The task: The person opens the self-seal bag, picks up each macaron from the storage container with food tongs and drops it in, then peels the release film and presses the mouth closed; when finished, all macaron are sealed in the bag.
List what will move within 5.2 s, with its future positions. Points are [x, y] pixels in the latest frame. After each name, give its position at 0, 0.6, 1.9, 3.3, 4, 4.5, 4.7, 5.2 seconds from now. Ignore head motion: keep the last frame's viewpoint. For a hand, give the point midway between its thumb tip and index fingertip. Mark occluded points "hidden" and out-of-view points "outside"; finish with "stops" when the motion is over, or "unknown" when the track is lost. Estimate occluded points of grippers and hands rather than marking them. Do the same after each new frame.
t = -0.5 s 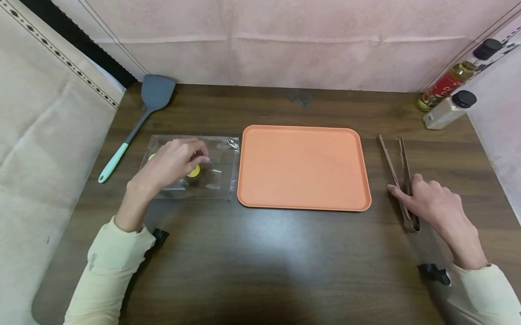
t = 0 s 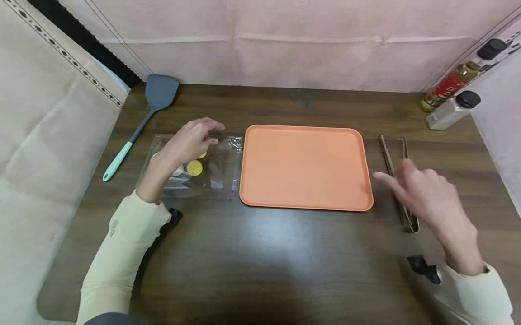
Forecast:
clear self-seal bag of macarons: [194, 168] [192, 168] [214, 184] [295, 218] [296, 212] [287, 213] [285, 214] [282, 217]
thin clear release film strip: hidden hidden hidden hidden [309, 180] [319, 176] [321, 175] [317, 175]
left hand: [218, 135] [222, 142] [213, 146] [264, 198] [274, 192] [269, 185] [265, 187] [262, 197]
right hand: [379, 178] [202, 200] [243, 213] [365, 225] [360, 213] unknown

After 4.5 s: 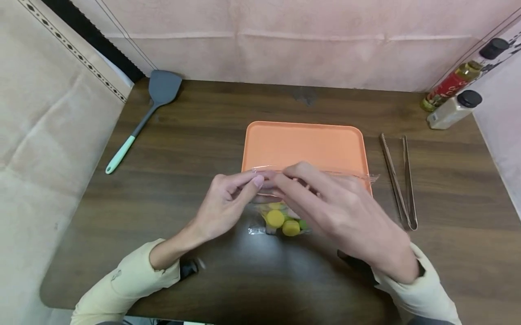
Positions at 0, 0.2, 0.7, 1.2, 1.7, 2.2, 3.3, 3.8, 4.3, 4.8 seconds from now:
thin clear release film strip: [319, 172] [319, 170] [313, 170] [317, 169] [310, 168] hidden [341, 158] [390, 144] [426, 140] [411, 179]
left hand: [270, 179] [266, 182] [263, 191] [257, 198] [258, 195] [265, 188] [269, 180] stops

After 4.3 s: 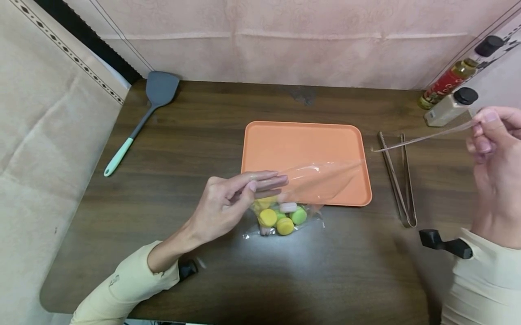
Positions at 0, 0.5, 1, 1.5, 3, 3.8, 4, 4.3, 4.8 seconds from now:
thin clear release film strip: [425, 138] [410, 177] [380, 170] [374, 145] stops
left hand: [267, 181] [266, 179] [266, 178] [269, 180] [256, 166] [247, 181] [247, 181] [251, 186] [263, 177]
right hand: [476, 116] [407, 149] [373, 137] [375, 121] [322, 168] [336, 184] [336, 185] [340, 187] [327, 184]

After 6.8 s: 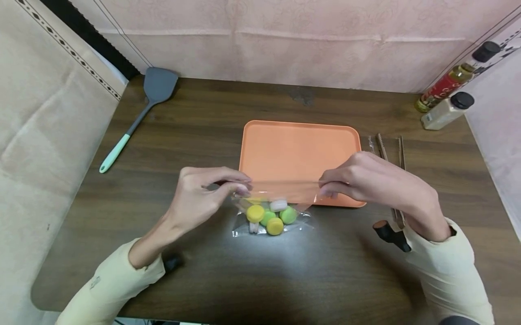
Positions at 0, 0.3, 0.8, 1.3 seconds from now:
clear self-seal bag of macarons: [274, 207] [242, 205] [198, 164] [201, 154]
left hand: [244, 185] [204, 177] [167, 129] [174, 124]
right hand: [322, 196] [288, 188] [229, 132] [234, 128]

